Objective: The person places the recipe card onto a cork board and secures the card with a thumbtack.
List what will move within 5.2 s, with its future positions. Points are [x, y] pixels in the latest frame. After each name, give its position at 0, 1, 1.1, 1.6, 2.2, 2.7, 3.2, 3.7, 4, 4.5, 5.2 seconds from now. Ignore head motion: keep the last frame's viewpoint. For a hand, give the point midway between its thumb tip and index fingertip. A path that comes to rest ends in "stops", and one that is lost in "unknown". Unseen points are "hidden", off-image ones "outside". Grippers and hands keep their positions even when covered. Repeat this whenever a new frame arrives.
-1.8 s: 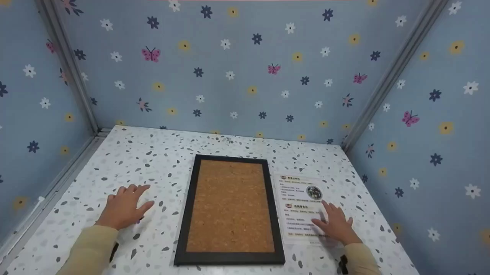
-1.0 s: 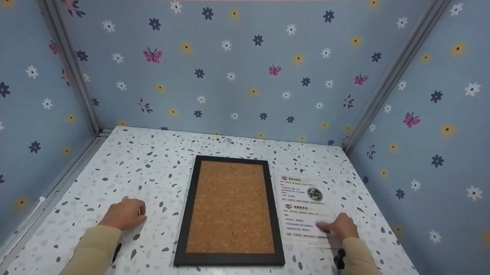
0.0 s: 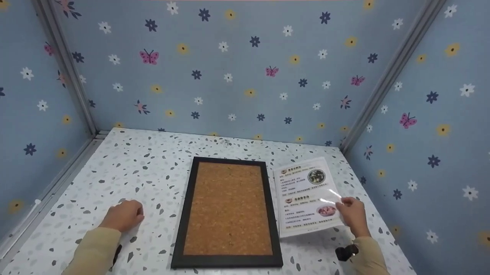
laminated recipe card: [306, 196] [282, 191] [275, 195] [255, 195] [234, 206] stops
metal thumbtack: hidden hidden hidden hidden [169, 207] [189, 209] [198, 218] [201, 224] stops
left hand: [136, 213] [138, 209] [141, 208] [149, 211] [164, 203] [184, 207] [193, 216] [196, 223] stops
right hand: [333, 199] [310, 191] [302, 192] [280, 199] [258, 213] [247, 214] [238, 216] stops

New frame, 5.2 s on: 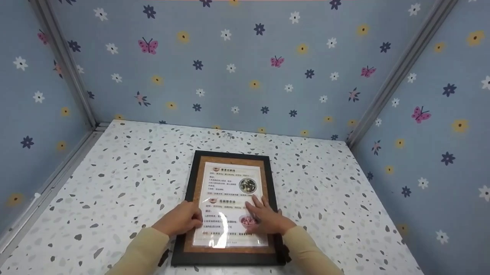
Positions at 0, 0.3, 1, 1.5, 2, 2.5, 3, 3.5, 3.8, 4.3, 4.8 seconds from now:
left hand: [197, 220] [198, 220] [196, 221] [196, 221] [195, 221] [197, 221] [197, 219] [196, 219] [172, 209] [127, 210] [128, 208]

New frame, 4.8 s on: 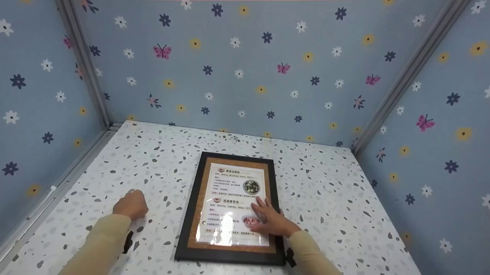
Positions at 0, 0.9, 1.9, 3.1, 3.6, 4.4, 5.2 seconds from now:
metal thumbtack: hidden [166, 199] [198, 183] [211, 170] stops
left hand: [137, 203] [160, 197] [193, 180] [207, 168] stops

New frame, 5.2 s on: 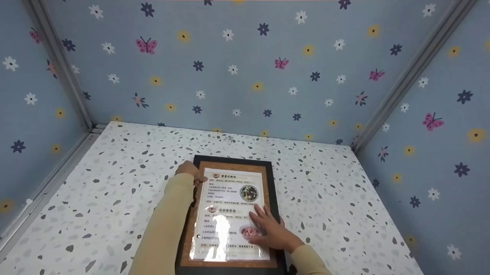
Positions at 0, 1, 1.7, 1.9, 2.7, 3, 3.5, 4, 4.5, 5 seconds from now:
metal thumbtack: hidden hidden hidden hidden [158, 222] [177, 208] [211, 196] [236, 188] [245, 183] [253, 182]
left hand: [198, 174] [172, 182] [131, 233] [130, 235] [154, 217] [171, 206] [204, 194] [230, 185] [239, 180] [246, 180]

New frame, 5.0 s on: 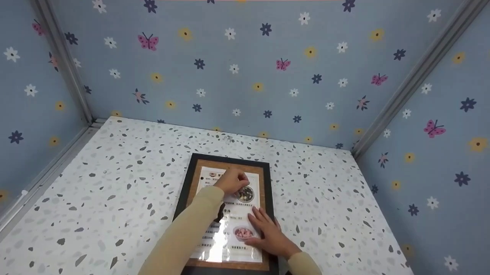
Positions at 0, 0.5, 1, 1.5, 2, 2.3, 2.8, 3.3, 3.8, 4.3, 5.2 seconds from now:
left hand: [243, 180] [244, 179] [243, 180] [240, 178] [243, 178] [242, 175] [240, 176] [217, 189] [139, 204] [120, 223] [142, 208]

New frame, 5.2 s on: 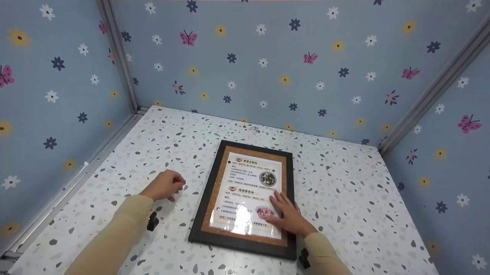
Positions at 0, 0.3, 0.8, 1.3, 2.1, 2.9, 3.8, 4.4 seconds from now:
metal thumbtack: [185, 183] [199, 180] [225, 186] [249, 190] [273, 214] stops
left hand: [178, 181] [193, 178] [218, 184] [244, 188] [267, 212] stops
right hand: [262, 202] [263, 201] [265, 201] [268, 199] stops

